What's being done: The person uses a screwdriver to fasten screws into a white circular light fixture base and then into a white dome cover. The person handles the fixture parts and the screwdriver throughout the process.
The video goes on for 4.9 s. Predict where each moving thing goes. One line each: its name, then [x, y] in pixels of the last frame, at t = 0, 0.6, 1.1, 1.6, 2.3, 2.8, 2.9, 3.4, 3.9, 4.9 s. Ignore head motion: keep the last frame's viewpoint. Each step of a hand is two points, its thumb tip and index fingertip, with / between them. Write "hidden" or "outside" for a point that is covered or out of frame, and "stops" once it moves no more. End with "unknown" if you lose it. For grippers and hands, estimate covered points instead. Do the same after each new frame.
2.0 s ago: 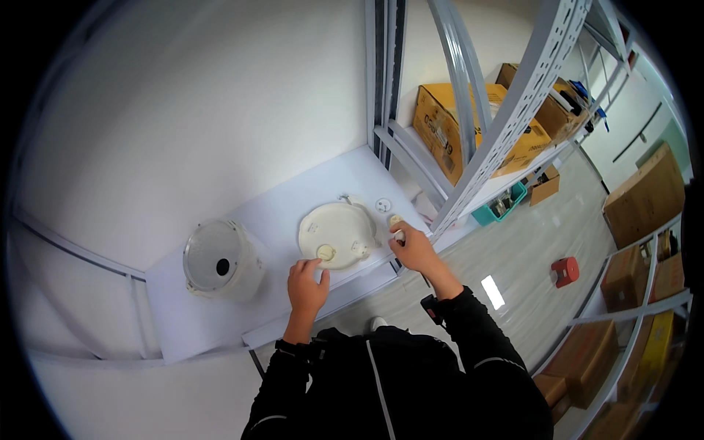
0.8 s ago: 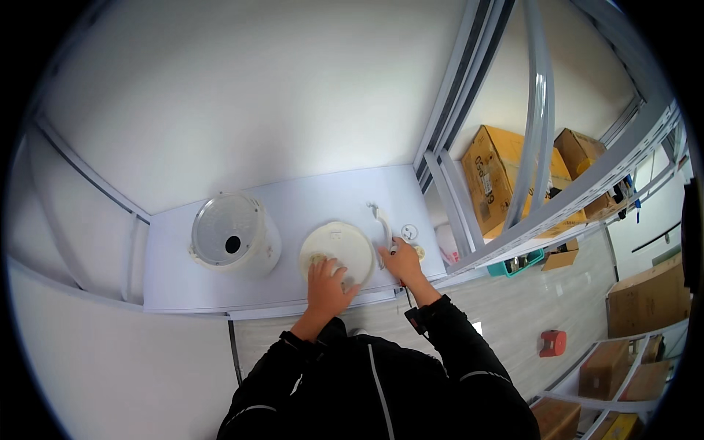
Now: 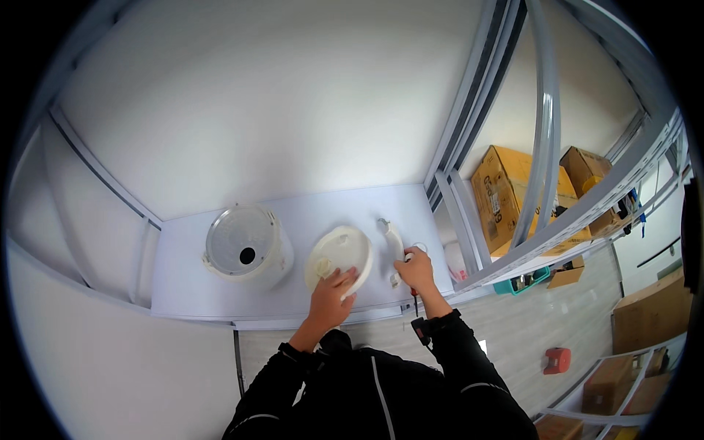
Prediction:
white round lid: [339, 260] [333, 239] [351, 244] [370, 248] [394, 251] [392, 251] [394, 249] [381, 236] [376, 230] [359, 258]
white curved handle: [396, 245] [395, 248] [397, 255] [411, 257] [425, 255] [417, 254] [416, 247] [409, 243] [406, 242] hidden
red and white screwdriver: [409, 262] [405, 264] [408, 271] [420, 273] [432, 267] [429, 258] [427, 256] [416, 259] [412, 261] [432, 265]
left hand: [350, 297]/[357, 276] [320, 279]/[315, 260] [343, 293]/[340, 275] [361, 299]/[359, 279] [384, 302]/[384, 291] [393, 306]/[392, 280] [397, 304]/[391, 274] [383, 288]/[374, 268] [373, 280]/[360, 255] [365, 295]/[374, 279]
right hand: [396, 263]/[405, 252] [386, 269]/[399, 230] [385, 275]/[403, 233] [395, 274]/[417, 234] [413, 257]/[438, 224] [412, 246]/[428, 218] [412, 243]/[425, 219] [394, 253]/[418, 214] [380, 274]/[417, 213] [415, 259]/[433, 228]

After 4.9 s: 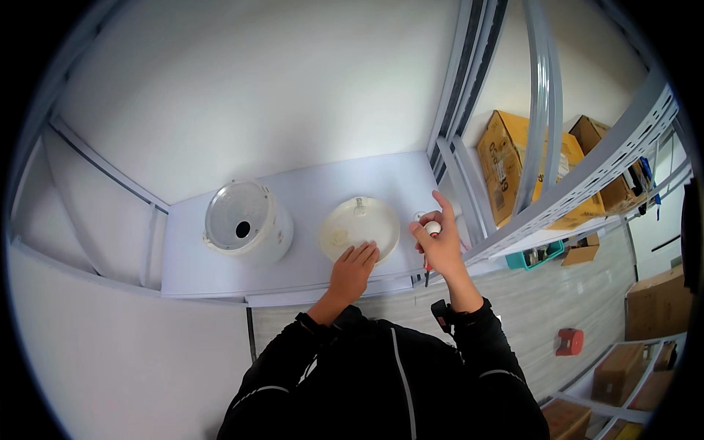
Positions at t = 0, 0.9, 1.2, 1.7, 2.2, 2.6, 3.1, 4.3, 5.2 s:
red and white screwdriver: [431, 233] [451, 238] [456, 248] [474, 262] [458, 263] [466, 266] [468, 268] [382, 246] [344, 261]
small metal screw: hidden hidden hidden hidden hidden hidden hidden [322, 254] [296, 249]
left hand: [365, 266]/[375, 249] [372, 273]/[381, 250] [378, 269]/[384, 246] [398, 236]/[405, 224] [408, 223]/[410, 219] [409, 222]/[409, 221] [413, 218]/[412, 215] [315, 256]/[317, 250] [291, 250]/[295, 244]
right hand: [412, 227]/[432, 195] [434, 228]/[448, 209] [440, 238]/[446, 239] [459, 251]/[464, 255] [445, 271]/[451, 261] [455, 276]/[456, 265] [460, 280]/[456, 265] [420, 226]/[415, 220] [359, 277]/[365, 254]

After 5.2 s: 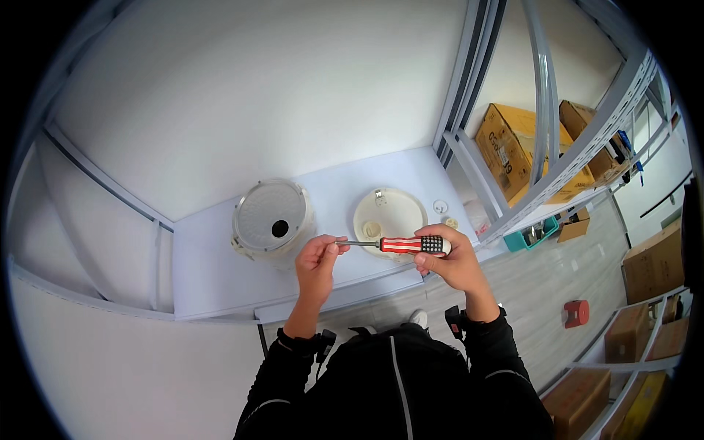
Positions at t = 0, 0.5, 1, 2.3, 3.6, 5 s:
red and white screwdriver: [398, 244] [434, 241] [435, 242] [428, 235] stops
small metal screw: [338, 243] [392, 242] hidden hidden hidden hidden
left hand: [333, 245]/[336, 239] [392, 257]/[388, 233] [411, 264]/[401, 244] [414, 269]/[402, 244] [410, 266]/[404, 244] [409, 266]/[406, 245]
right hand: [415, 257]/[416, 234] [437, 243]/[448, 226] [434, 247]/[444, 233] [421, 241]/[439, 217] [434, 229]/[447, 215] [425, 234]/[440, 225]

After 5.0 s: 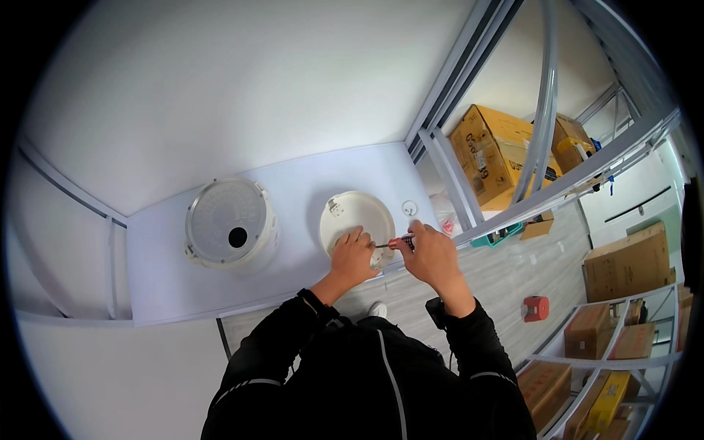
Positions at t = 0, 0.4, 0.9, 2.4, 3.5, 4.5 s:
red and white screwdriver: [399, 243] [402, 243] [443, 221] [496, 230] [482, 231] [374, 270]
left hand: [374, 270]/[373, 247] [372, 270]/[372, 247] [355, 259]/[362, 241] [400, 214]/[393, 210] [403, 232]/[398, 226] [314, 257]/[310, 250]
right hand: [396, 243]/[413, 234] [399, 242]/[415, 235] [450, 223]/[462, 215] [503, 247]/[515, 226] [489, 249]/[503, 226] [392, 275]/[400, 260]

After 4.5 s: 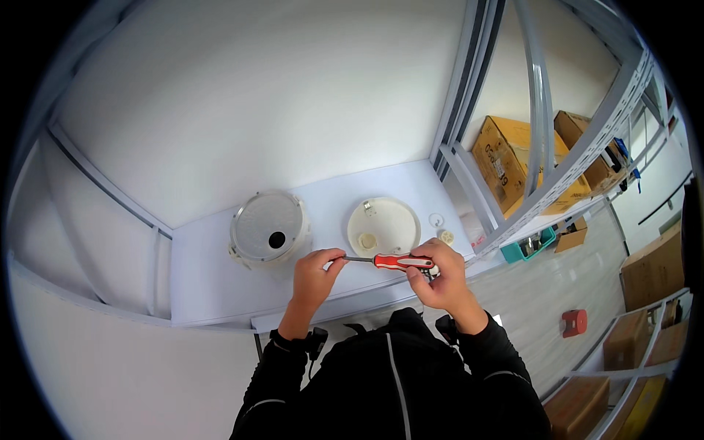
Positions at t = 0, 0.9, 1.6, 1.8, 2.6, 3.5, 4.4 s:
red and white screwdriver: [394, 262] [388, 249] [401, 246] [403, 245] [428, 240] [421, 239] [422, 241]
small metal screw: [344, 258] [344, 250] [352, 250] [354, 250] [385, 256] hidden hidden
left hand: [345, 259]/[341, 253] [343, 254]/[343, 246] [347, 253]/[349, 245] [350, 253]/[351, 245] [385, 262]/[389, 244] [411, 267]/[400, 244] [412, 267]/[400, 244]
right hand: [411, 267]/[416, 252] [407, 255]/[409, 240] [422, 253]/[423, 237] [425, 252]/[425, 236] [440, 244]/[445, 225] [426, 245]/[430, 230] [426, 248]/[430, 234]

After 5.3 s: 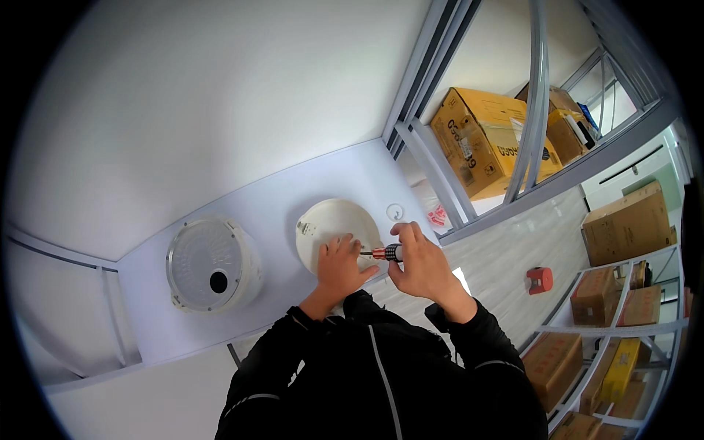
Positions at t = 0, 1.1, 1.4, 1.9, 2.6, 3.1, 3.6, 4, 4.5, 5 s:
red and white screwdriver: [384, 253] [382, 249] [378, 250] [383, 251] [378, 252] [379, 253] [382, 252] [413, 248] [438, 258] [449, 233]
left hand: [374, 269]/[359, 245] [373, 275]/[360, 244] [374, 274]/[360, 243] [374, 274]/[360, 244] [373, 275]/[361, 245] [368, 275]/[360, 245] [358, 276]/[360, 250] [318, 267]/[319, 255] [367, 275]/[356, 248] [363, 267]/[339, 239]
right hand: [386, 254]/[397, 231] [396, 249]/[401, 229] [381, 247]/[389, 227] [395, 252]/[401, 228] [380, 256]/[387, 232] [380, 259]/[388, 237] [382, 252]/[393, 240] [419, 251]/[431, 239] [446, 262]/[458, 251] [455, 238]/[464, 225]

